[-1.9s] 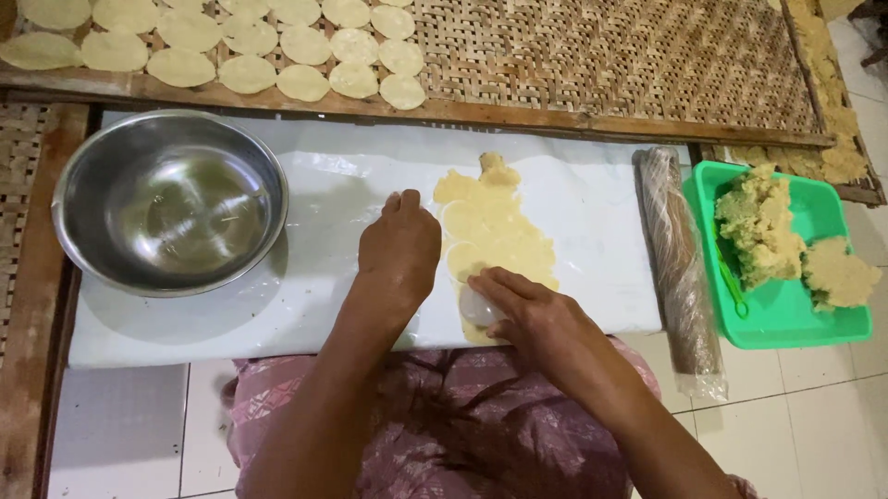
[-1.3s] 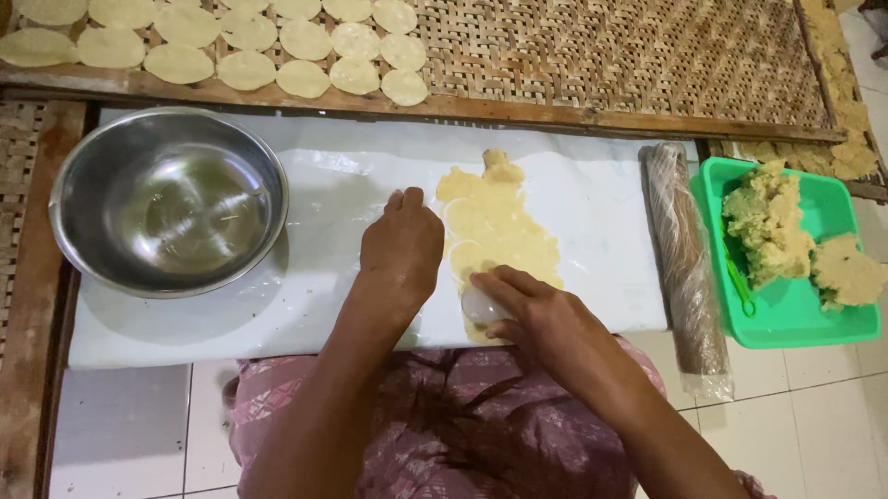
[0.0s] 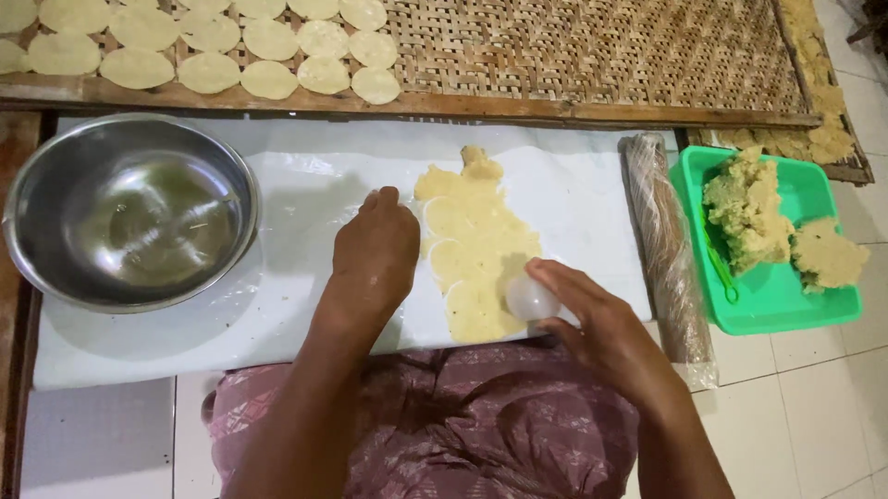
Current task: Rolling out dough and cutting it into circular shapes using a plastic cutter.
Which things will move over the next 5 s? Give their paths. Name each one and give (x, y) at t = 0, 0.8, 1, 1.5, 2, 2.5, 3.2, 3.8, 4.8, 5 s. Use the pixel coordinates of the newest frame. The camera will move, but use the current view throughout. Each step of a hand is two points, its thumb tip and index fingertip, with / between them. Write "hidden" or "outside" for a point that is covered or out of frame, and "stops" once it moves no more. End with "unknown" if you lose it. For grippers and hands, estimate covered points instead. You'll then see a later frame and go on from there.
translucent round plastic cutter: (529, 297) (510, 291) (510, 292) (511, 290) (512, 289) (509, 291) (517, 291) (608, 272) (506, 292) (505, 294)
right hand: (537, 330)/(528, 262) (524, 319)/(502, 261) (524, 321)/(501, 262) (514, 320)/(503, 254) (513, 319)/(501, 259) (522, 320)/(500, 262) (527, 314)/(502, 259) (611, 296)/(622, 245) (520, 326)/(499, 268) (518, 325)/(494, 269)

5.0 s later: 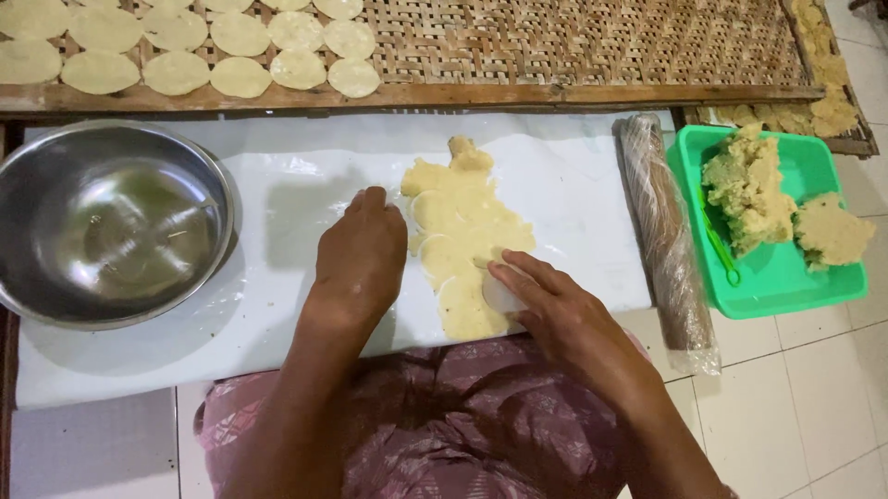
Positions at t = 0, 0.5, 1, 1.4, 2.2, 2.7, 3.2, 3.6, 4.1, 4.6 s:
translucent round plastic cutter: (502, 291) (501, 293) (501, 293) (507, 291) (592, 235) (574, 234) (544, 228) (549, 214) (556, 223) (563, 231)
lump of yellow dough scraps: (468, 155) (468, 155) (468, 155) (468, 155) (468, 155) (468, 155) (468, 155) (468, 155) (468, 155) (463, 176)
left hand: (379, 241)/(382, 237) (379, 243)/(382, 237) (379, 246)/(385, 240) (382, 240)/(385, 240) (383, 235)/(383, 223) (385, 224)/(375, 216) (375, 249)/(379, 238) (375, 255)/(378, 242) (373, 241)/(377, 233) (369, 249)/(376, 242)
right hand: (517, 322)/(490, 265) (514, 316)/(492, 268) (509, 319)/(490, 269) (520, 312)/(503, 265) (601, 252)/(615, 209) (583, 253)/(595, 204) (554, 247)/(560, 198) (556, 234)/(564, 184) (517, 184)/(510, 141) (459, 194)/(461, 142)

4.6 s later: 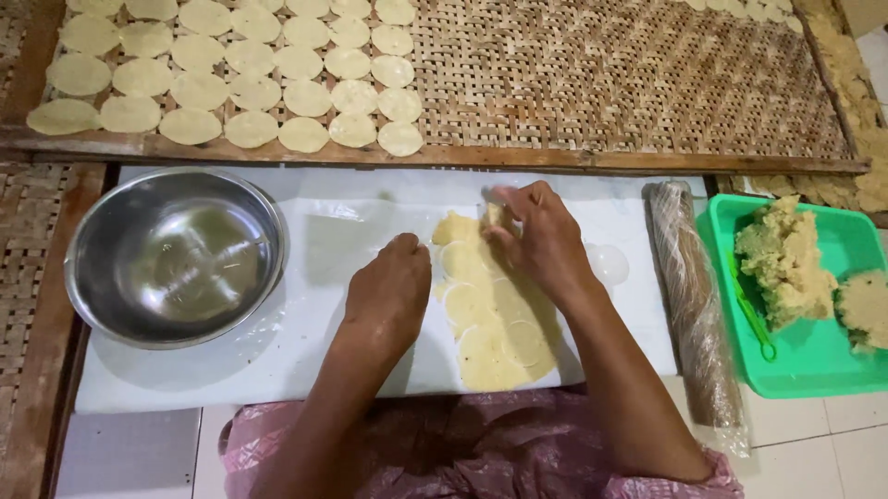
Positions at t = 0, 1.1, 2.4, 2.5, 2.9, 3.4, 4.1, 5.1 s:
lump of yellow dough scraps: (495, 219) (559, 187) (589, 214) stops
left hand: (405, 282)/(411, 276) (401, 280)/(407, 272) (453, 333)/(443, 288) (449, 335)/(439, 293) (426, 332)/(424, 316) (432, 349)/(435, 334) (436, 308)/(443, 296) (446, 295)/(441, 275)
right hand: (492, 235)/(495, 188) (567, 194)/(579, 157) (615, 278)/(624, 241) (614, 278)/(624, 241) (617, 278)/(627, 242) (614, 278)/(622, 243) (607, 276)/(613, 243) (606, 275)/(611, 243)

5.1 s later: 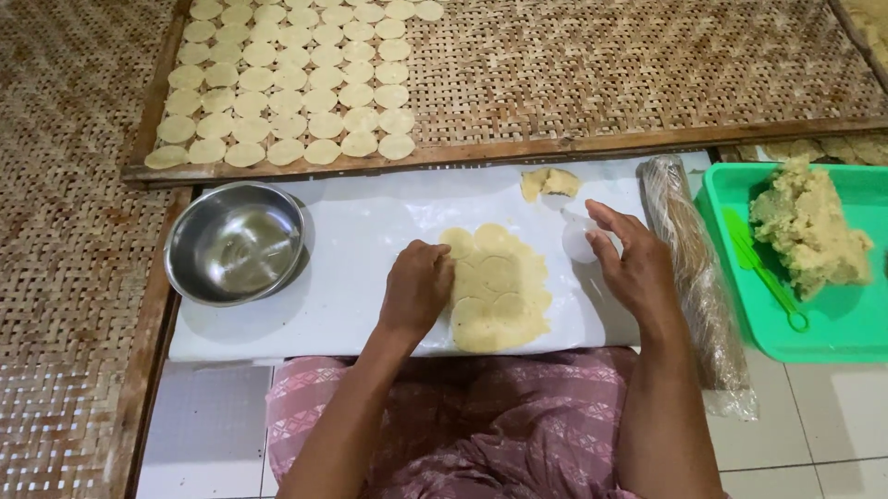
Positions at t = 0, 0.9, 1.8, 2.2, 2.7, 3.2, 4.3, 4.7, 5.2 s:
left hand: (451, 264)/(446, 248) (479, 243)/(463, 199) (439, 246)/(454, 226) (444, 293)/(460, 250) (457, 291)/(484, 256) (448, 280)/(488, 234) (448, 249)/(466, 221) stops
right hand: (591, 234)/(591, 205) (483, 250)/(477, 212) (486, 264)/(480, 254) (532, 224)/(533, 210) (532, 225)/(530, 209) (532, 232)/(524, 219) (511, 265)/(489, 249) (517, 275)/(483, 253) (485, 258)/(491, 246)

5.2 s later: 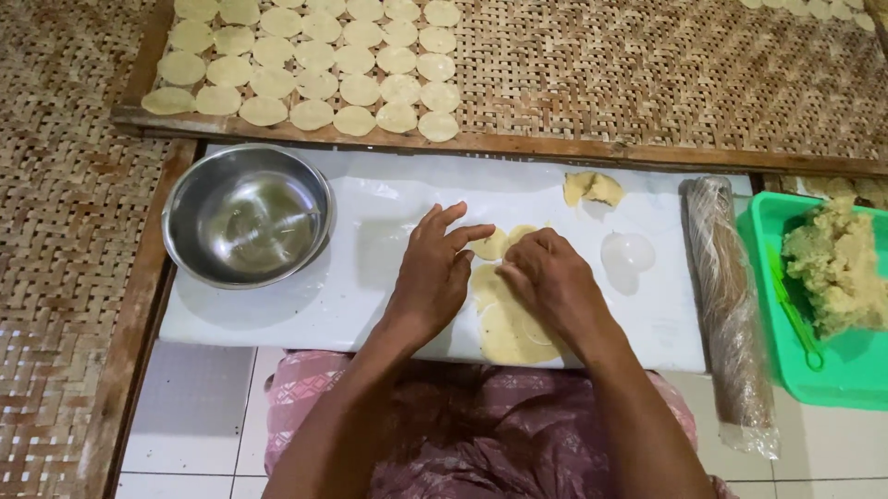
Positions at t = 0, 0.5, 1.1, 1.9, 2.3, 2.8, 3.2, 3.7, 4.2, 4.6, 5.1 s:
translucent round plastic cutter: (629, 254) (629, 254) (629, 254) (629, 254) (629, 254) (629, 254) (629, 254) (629, 254) (640, 253) (587, 260) (570, 259)
left hand: (466, 257)/(487, 229) (467, 257)/(489, 227) (473, 258)/(491, 234) (460, 251)/(465, 239) (438, 253)/(456, 227) (442, 247)/(457, 227) (446, 246)/(459, 222) (447, 246)/(459, 220) (448, 249)/(459, 227) stops
right hand: (502, 270)/(510, 258) (539, 261)/(541, 244) (626, 199)/(617, 199) (597, 222)/(582, 190) (547, 276)/(565, 227) (608, 257)/(604, 248) (619, 235)/(634, 234) (640, 223)/(640, 216) (641, 276)/(646, 233) (594, 289)/(594, 236) (579, 290)/(575, 236)

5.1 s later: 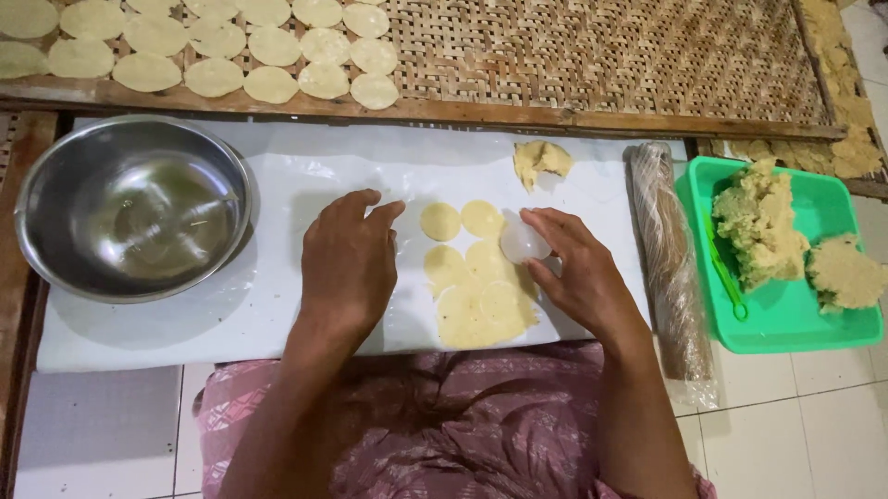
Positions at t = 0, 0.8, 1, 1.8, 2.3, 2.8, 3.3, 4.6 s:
translucent round plastic cutter: (523, 240) (520, 233) (522, 238) (526, 245) (597, 235) (608, 231) stops
right hand: (526, 267)/(522, 212) (520, 255)/(516, 206) (523, 257)/(518, 207) (527, 269)/(523, 217) (594, 254)/(608, 199) (534, 255)/(509, 214) (521, 258)/(512, 239) (530, 256)/(535, 246)

